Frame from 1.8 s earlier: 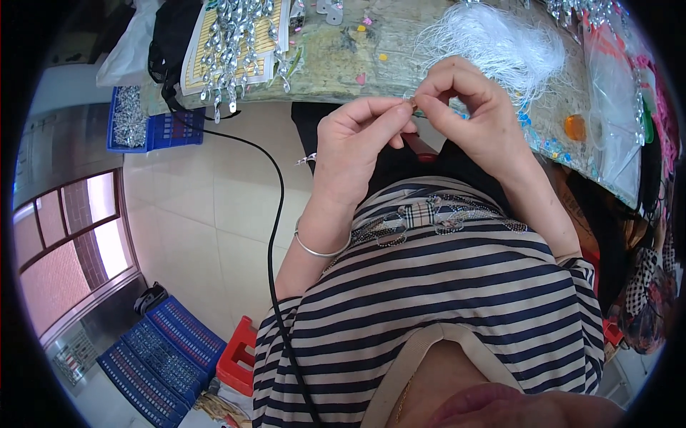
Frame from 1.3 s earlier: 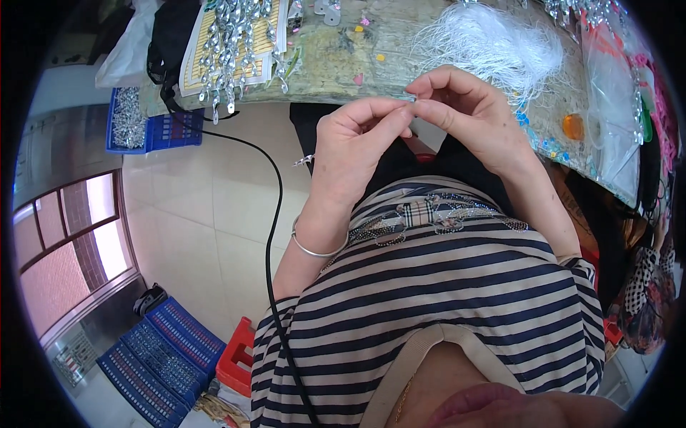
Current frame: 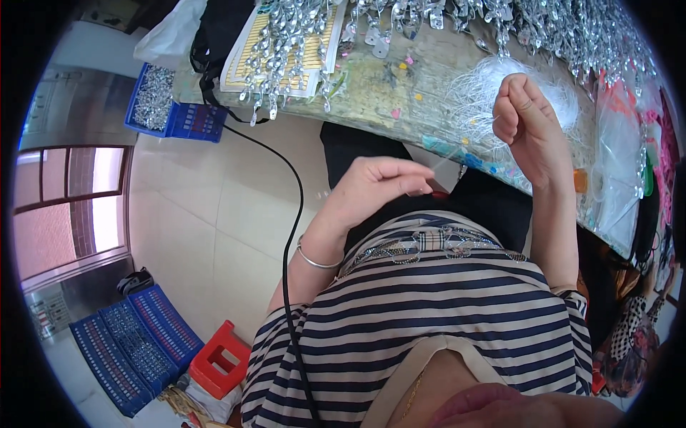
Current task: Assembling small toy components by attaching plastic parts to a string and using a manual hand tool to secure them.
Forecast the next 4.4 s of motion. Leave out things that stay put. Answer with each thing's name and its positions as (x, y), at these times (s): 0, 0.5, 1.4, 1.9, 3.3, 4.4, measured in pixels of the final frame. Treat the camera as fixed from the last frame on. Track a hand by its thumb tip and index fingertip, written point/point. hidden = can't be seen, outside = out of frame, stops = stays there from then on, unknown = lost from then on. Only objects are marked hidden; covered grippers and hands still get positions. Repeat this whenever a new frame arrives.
silver twisted ornament with string loop: (342, 140) (342, 76) (307, 21) hidden hidden hidden
silver twisted ornament strip: hidden hidden hidden hidden (400, 118) (422, 72)
thin white string: hidden hidden hidden hidden (468, 52) (460, 88)
left hand: (419, 182)/(427, 174) (334, 125)/(336, 105) (291, 37)/(278, 19) (333, 58)/(316, 35) (405, 127)/(410, 120) (452, 87)/(447, 84)
right hand: (519, 79)/(509, 91) (501, 40)/(477, 36) (393, 31)/(372, 20) unknown

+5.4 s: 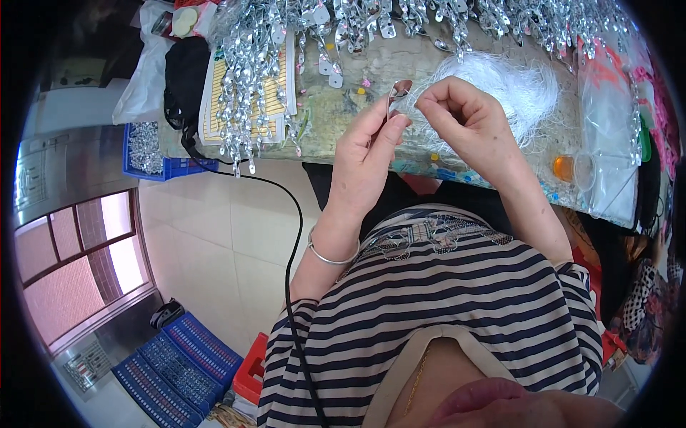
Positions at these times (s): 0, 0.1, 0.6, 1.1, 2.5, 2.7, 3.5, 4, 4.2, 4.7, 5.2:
silver twisted ornament strip: (392, 104) (392, 105) (392, 113) (403, 116) (392, 114) (392, 115) (388, 114) (390, 114) (399, 118) (403, 126) (406, 140)
thin white string: (413, 104) (412, 105) (410, 107) (411, 105) (413, 93) (414, 92) (407, 97) (407, 99) (408, 101) (409, 108) (416, 127)
left hand: (400, 123)/(395, 94) (400, 126)/(395, 97) (400, 132)/(394, 100) (405, 138)/(403, 102) (391, 131)/(392, 105) (390, 132)/(393, 109) (385, 131)/(390, 112) (386, 131)/(392, 113) (394, 137)/(397, 113) (405, 148)/(407, 116) (404, 158)/(409, 134)
right hand: (422, 108)/(423, 109) (423, 108)/(423, 110) (420, 109)/(421, 112) (417, 110)/(416, 110) (431, 106)/(428, 89) (431, 105)/(428, 87) (424, 110)/(421, 93) (422, 112)/(420, 95) (419, 115)/(415, 97) (417, 121)/(414, 101) (416, 112)/(414, 113)

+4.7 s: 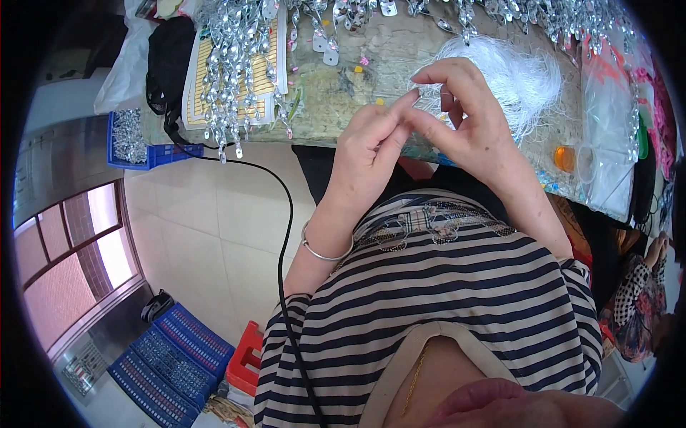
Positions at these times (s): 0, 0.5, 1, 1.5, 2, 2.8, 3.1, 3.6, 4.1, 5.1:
silver twisted ornament strip: (407, 107) (410, 122) hidden hidden hidden (306, 185) (308, 185) stops
thin white string: (416, 88) (423, 108) (413, 107) (419, 125) (436, 112) (416, 111) (410, 111) (410, 117) (403, 128) (416, 111)
left hand: (409, 130)/(412, 96) (407, 141)/(413, 116) (412, 134)/(416, 127) (373, 134)/(377, 128) (385, 139)/(389, 133) (404, 126)/(410, 122) (410, 125)/(414, 122) (416, 133)/(422, 128) (418, 146)/(423, 141) (405, 125)/(406, 114)
right hand: (424, 102)/(422, 80) (424, 92)/(421, 93) (403, 115)/(400, 115) (459, 119)/(458, 114) (481, 86)/(475, 88) (433, 105)/(431, 103) (431, 101)/(427, 99) (423, 113)/(416, 111) (422, 128)/(419, 121) (438, 102)/(422, 103)

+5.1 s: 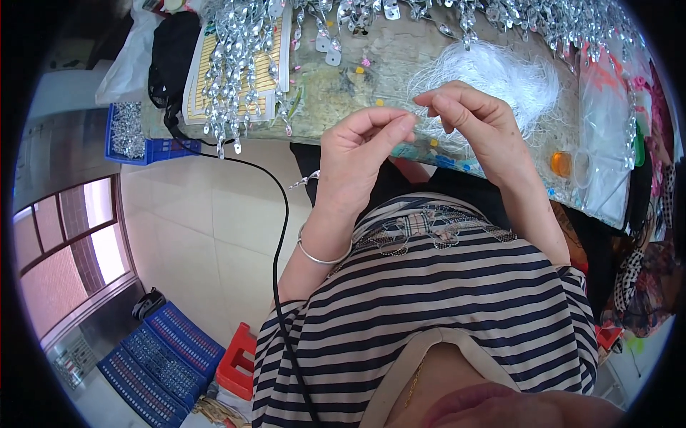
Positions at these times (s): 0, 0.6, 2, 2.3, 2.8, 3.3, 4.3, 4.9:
thin white string: (416, 110) (417, 114) (421, 121) (424, 119) (437, 106) (402, 116) (405, 113) (410, 124)
left hand: (405, 124)/(406, 114) (407, 124)/(411, 121) (415, 132)/(416, 129) (414, 131)/(416, 123) (402, 132)/(401, 121) (399, 123)/(405, 120) (402, 129)/(403, 124) (407, 139)/(407, 133)
right hand: (438, 102)/(422, 103) (432, 112)/(422, 110) (431, 120)/(425, 117) (438, 114)/(444, 110) (472, 94)/(462, 115) (418, 138)/(417, 133) (429, 105)/(421, 104) (428, 128)/(425, 119)

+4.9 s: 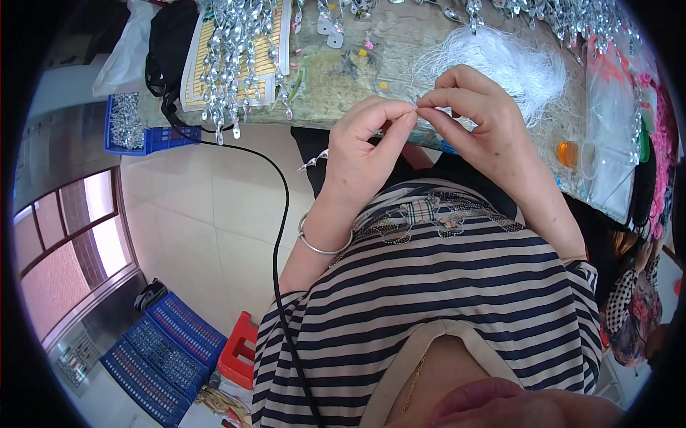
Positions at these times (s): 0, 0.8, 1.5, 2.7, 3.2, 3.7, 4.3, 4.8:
silver twisted ornament strip: (317, 159) (313, 164) (312, 166) (290, 176) (284, 180) stops
thin white string: (416, 106) (418, 103) (418, 104) (394, 118) (389, 122) (393, 133) (386, 108) (418, 92)
left hand: (413, 122)/(413, 115) (408, 116)/(411, 108) (414, 118)/(416, 114) (382, 125)/(388, 118) (378, 125)/(387, 124) unknown
right hand: (435, 111)/(432, 101) (435, 106)/(425, 95) (431, 110)/(424, 108) (392, 114)/(387, 114) (397, 126)/(397, 121) (402, 135)/(410, 134) (399, 100)/(396, 103) (471, 24)/(468, 39)

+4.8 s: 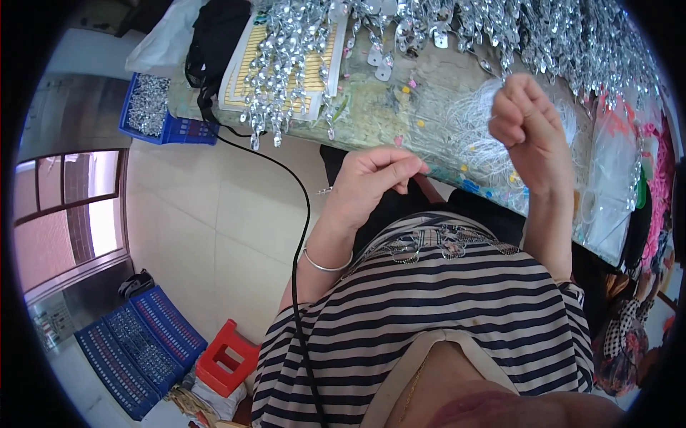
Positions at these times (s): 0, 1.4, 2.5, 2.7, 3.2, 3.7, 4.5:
silver twisted ornament strip: (327, 190) (297, 36) hidden hidden hidden hidden hidden
silver twisted ornament strip: hidden hidden hidden (452, 128) (399, 184) (390, 193) (394, 210)
left hand: (414, 166)/(421, 168) (303, 66)/(287, 49) (349, 96)/(336, 71) (394, 97)/(379, 52) (426, 142)/(429, 137) (416, 142)/(424, 141) (439, 135)/(440, 125)
right hand: (514, 88)/(509, 100) (362, 8)/outside unknown

